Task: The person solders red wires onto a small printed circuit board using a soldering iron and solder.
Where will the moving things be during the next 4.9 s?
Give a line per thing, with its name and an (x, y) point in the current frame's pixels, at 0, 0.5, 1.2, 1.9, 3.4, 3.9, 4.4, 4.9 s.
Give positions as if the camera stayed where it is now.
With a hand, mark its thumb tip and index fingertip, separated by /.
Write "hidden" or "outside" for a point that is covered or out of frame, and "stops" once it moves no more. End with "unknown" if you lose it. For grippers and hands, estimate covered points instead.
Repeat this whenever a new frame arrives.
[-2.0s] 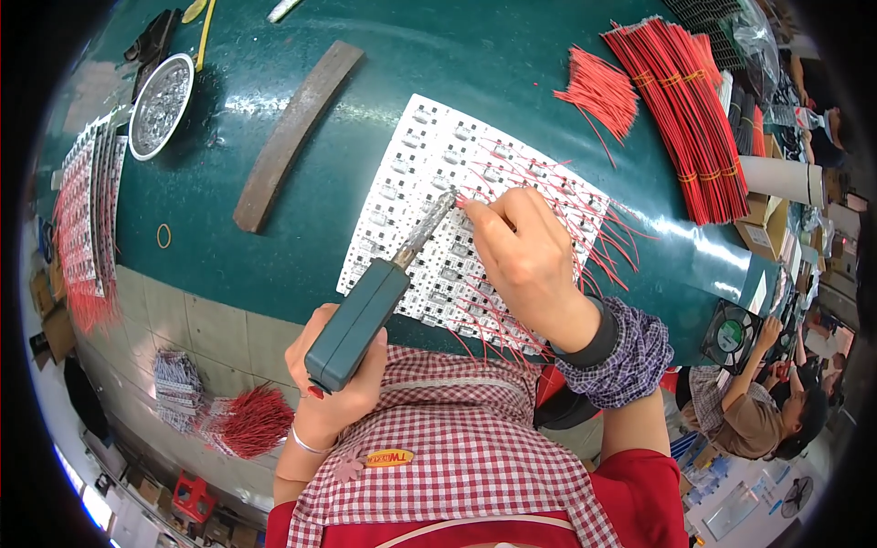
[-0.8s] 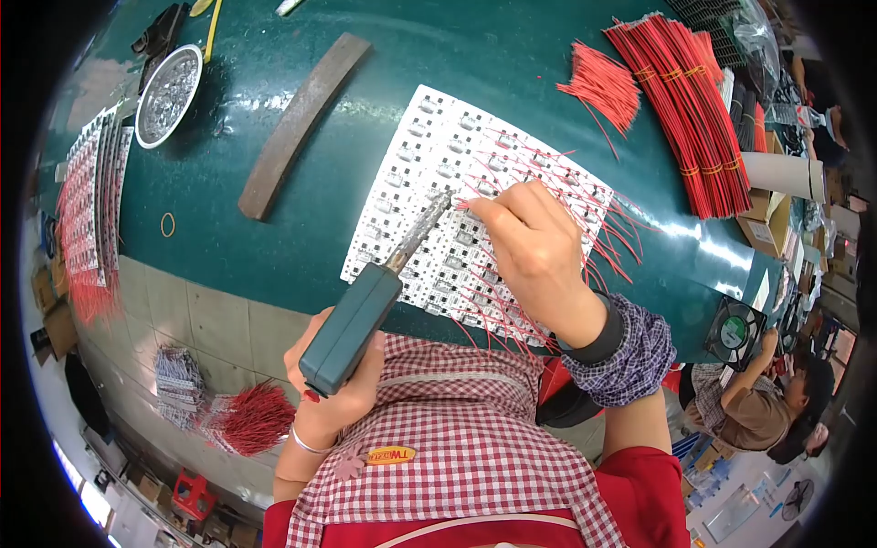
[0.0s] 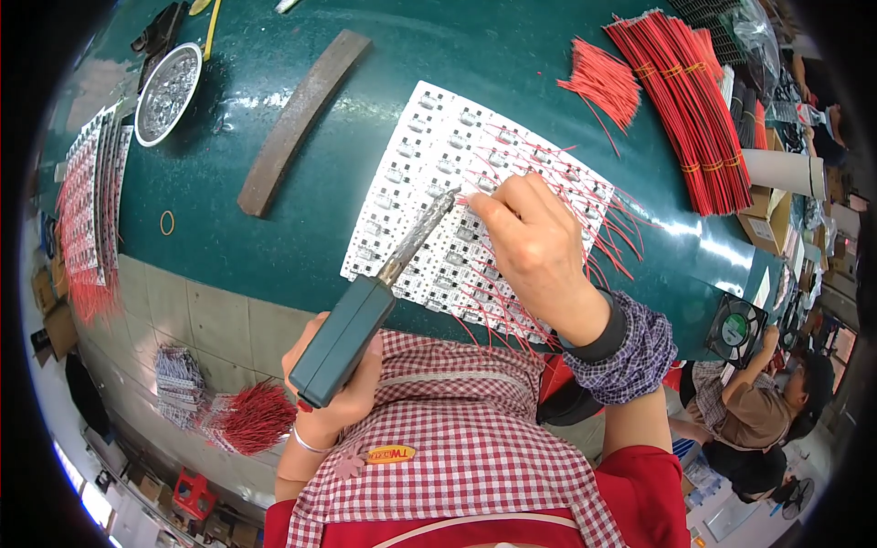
green soldering gun: (360, 310) (371, 301) (356, 307) (364, 304) (360, 317) (364, 321) (351, 331) (357, 325)
small bunch of short red wires: (463, 200) (463, 200) (462, 200) (457, 209) (451, 220) (452, 220) (453, 220) (454, 230)
left hand: (369, 341)/(362, 326) (373, 340)/(366, 323) (370, 343)/(360, 322) (370, 343)/(362, 322) (366, 354)/(358, 333) (367, 357)/(361, 338) stops
right hand: (487, 221)/(479, 203) (493, 213)/(477, 199) (490, 225)/(481, 201) (481, 228)/(466, 214) (480, 232)/(467, 223) (481, 238)/(466, 222) (479, 245)/(469, 226) (473, 248)/(460, 235)

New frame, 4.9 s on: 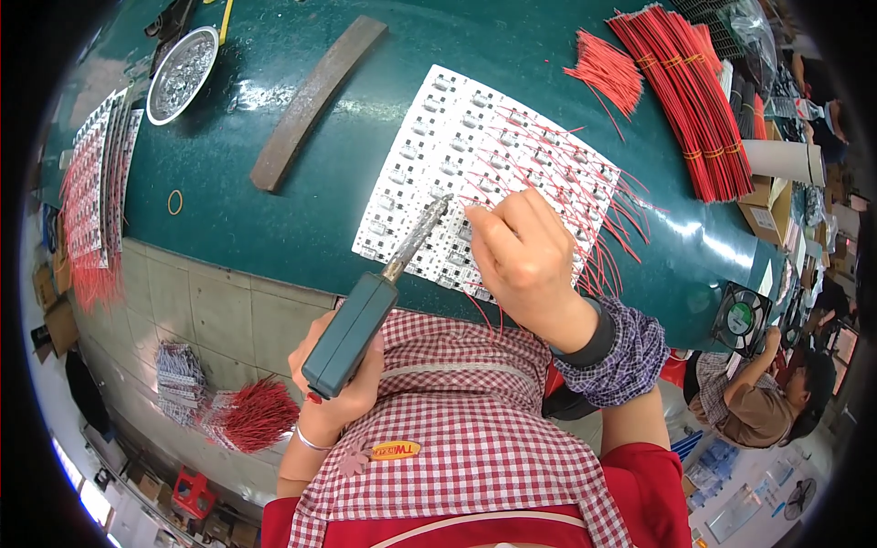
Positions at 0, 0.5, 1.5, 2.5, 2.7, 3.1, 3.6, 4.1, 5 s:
green soldering gun: (366, 307) (372, 306) (347, 302) (335, 296) (333, 297) (318, 302) (338, 302) (350, 312) (350, 322)
small bunch of short red wires: hidden hidden hidden (588, 69) (590, 70) (587, 99) (457, 225) stops
left hand: (372, 343)/(364, 323) (374, 341)/(367, 324) (366, 335)/(354, 318) (357, 331)/(341, 311) (353, 335)/(337, 305) (354, 340)/(335, 307) (363, 339)/(349, 317) (363, 345)/(353, 325) (360, 350)/(354, 335)
right hand: (484, 227)/(472, 212) (480, 228)/(470, 215) (539, 190)/(543, 182) (607, 80)/(600, 69) (613, 89)/(607, 78) (603, 119)/(594, 107) (480, 240)/(472, 226) (494, 243)/(473, 224) (489, 245)/(471, 226)

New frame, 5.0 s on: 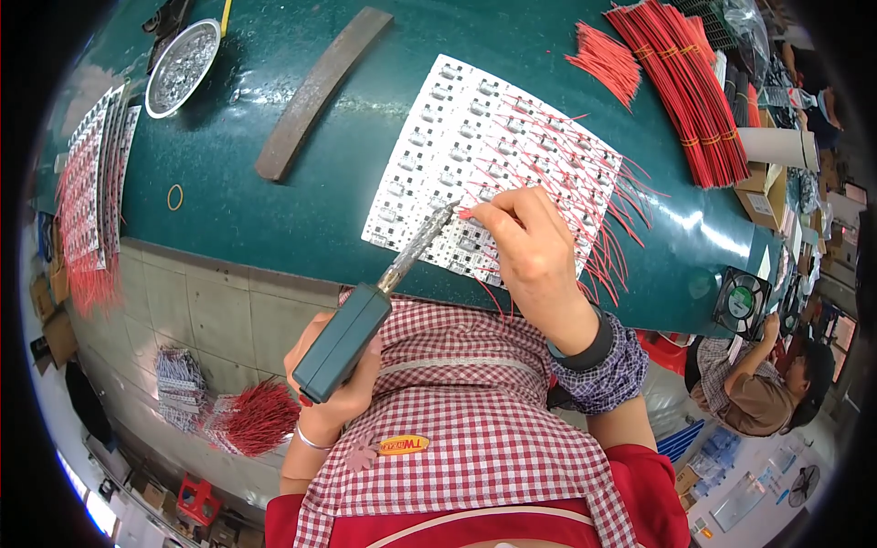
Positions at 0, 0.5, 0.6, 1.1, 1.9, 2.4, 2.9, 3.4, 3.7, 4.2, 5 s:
green soldering gun: (358, 314) (361, 313) (365, 312) (362, 313) (368, 315) (354, 324) (361, 329) (365, 328) (351, 336) (357, 335) (352, 340)
small bunch of short red wires: (465, 214) (460, 224) (462, 221) (462, 223) (461, 224) (461, 225) (458, 233) (457, 234) (457, 233) (453, 245) (453, 246)
left hand: (369, 343)/(363, 327) (370, 343)/(361, 322) (371, 343)/(363, 322) (369, 344)/(364, 328) (368, 346)/(365, 333) (368, 351)/(358, 333) (368, 354)/(364, 340) (365, 356)/(362, 345) stops
right hand: (498, 231)/(481, 212) (485, 240)/(474, 225) (482, 239)/(470, 224) (482, 242)/(471, 225) (479, 243)/(471, 228) (481, 240)/(475, 228) (484, 244)/(474, 234) (485, 244)/(472, 232) (485, 248)/(473, 235) (466, 261)/(461, 248) (464, 259)/(462, 252)

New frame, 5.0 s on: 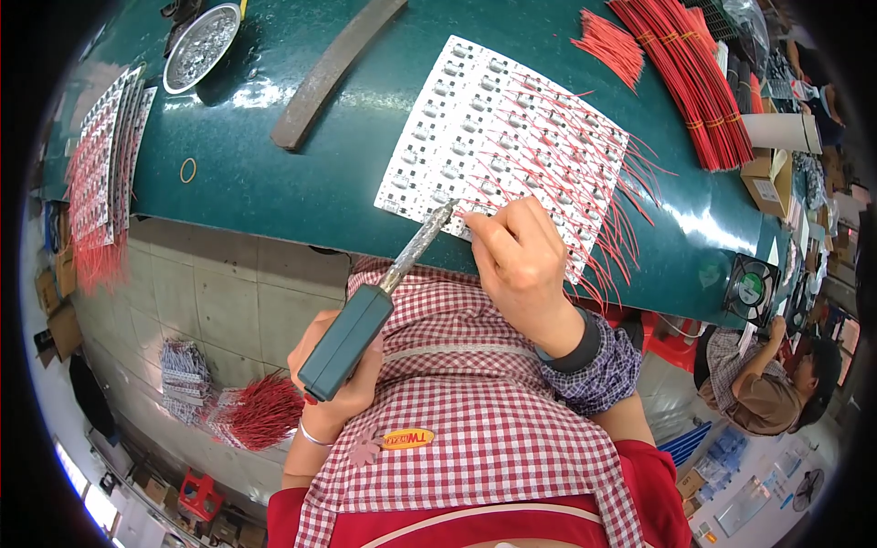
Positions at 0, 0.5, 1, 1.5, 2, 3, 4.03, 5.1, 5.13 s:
green soldering gun: (360, 314) (360, 318) (367, 323) (363, 325) (366, 323) hidden (365, 326) (313, 279) (314, 278)
small bunch of short red wires: (465, 216) (459, 222) (457, 224) (458, 223) (459, 226) (459, 232) (455, 237) hidden hidden

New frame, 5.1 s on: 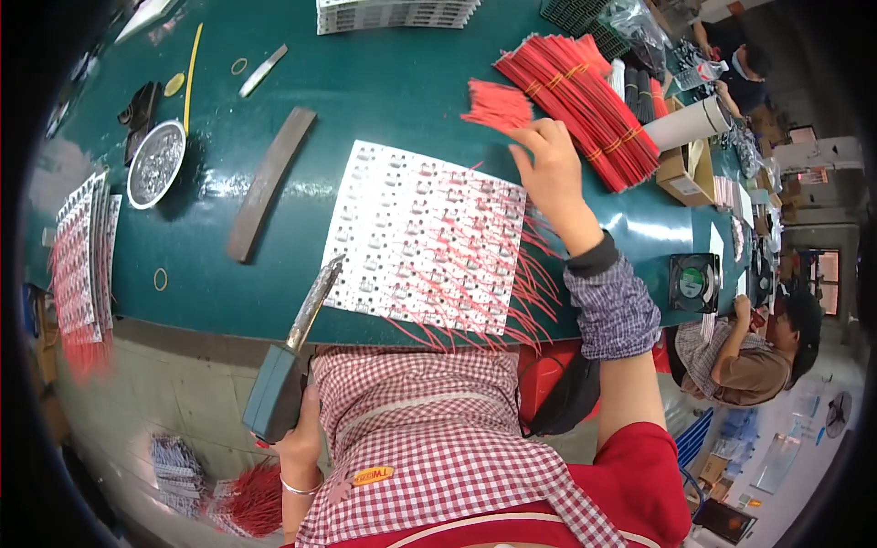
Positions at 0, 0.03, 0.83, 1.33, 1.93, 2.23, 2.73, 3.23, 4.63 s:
green soldering gun: (279, 367) (280, 366) (280, 352) (288, 333) (291, 328) (280, 318) (301, 246) (320, 238) (316, 245)
small bunch of short red wires: hidden hidden (486, 118) (489, 125) (486, 118) (454, 122) (396, 166) (390, 168) (389, 166)
left hand: (311, 396)/(286, 371) (310, 394)/(285, 369) (308, 377)/(284, 353) (311, 356)/(296, 348) (314, 353)/(296, 340) (304, 347)/(281, 328) (323, 283)/(305, 265) (338, 275)/(321, 263) (331, 277)/(322, 265)
right hand: (515, 153)/(515, 142) (510, 145)/(510, 132) (502, 121)/(503, 115) (505, 123)/(506, 118) (503, 117)/(501, 114) (471, 144)/(472, 139) (414, 168)/(404, 159) (418, 176)/(403, 161) (413, 181)/(401, 160)

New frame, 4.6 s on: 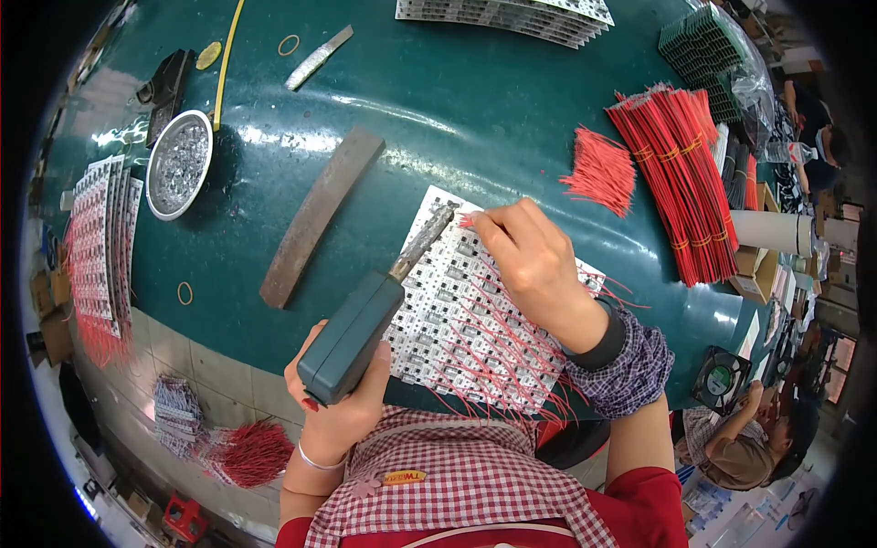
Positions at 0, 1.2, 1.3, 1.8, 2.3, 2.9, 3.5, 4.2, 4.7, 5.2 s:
green soldering gun: (367, 308) (373, 310) (374, 310) (377, 309) (343, 321) (355, 328) (370, 325) (335, 360) (359, 336) (371, 332)
small bunch of short red wires: (466, 222) (453, 234) (452, 233) (455, 231) (454, 234) (450, 248) stops
left hand: (381, 347)/(372, 335) (376, 347)/(369, 335) (376, 346)/(369, 335) (377, 345)/(371, 338) (365, 360)/(353, 346) (369, 364)/(359, 349) (372, 360)/(366, 354) (351, 390)/(339, 370) (366, 372)/(358, 358) (370, 367)/(364, 361)
right hand: (490, 244)/(482, 220) (478, 260)/(468, 235) (475, 255)/(465, 232) (475, 251)/(466, 230) (477, 253)/(466, 231) (477, 265)/(469, 242) (477, 264)/(470, 240) (475, 265)/(466, 246) (472, 274)/(460, 255) unknown

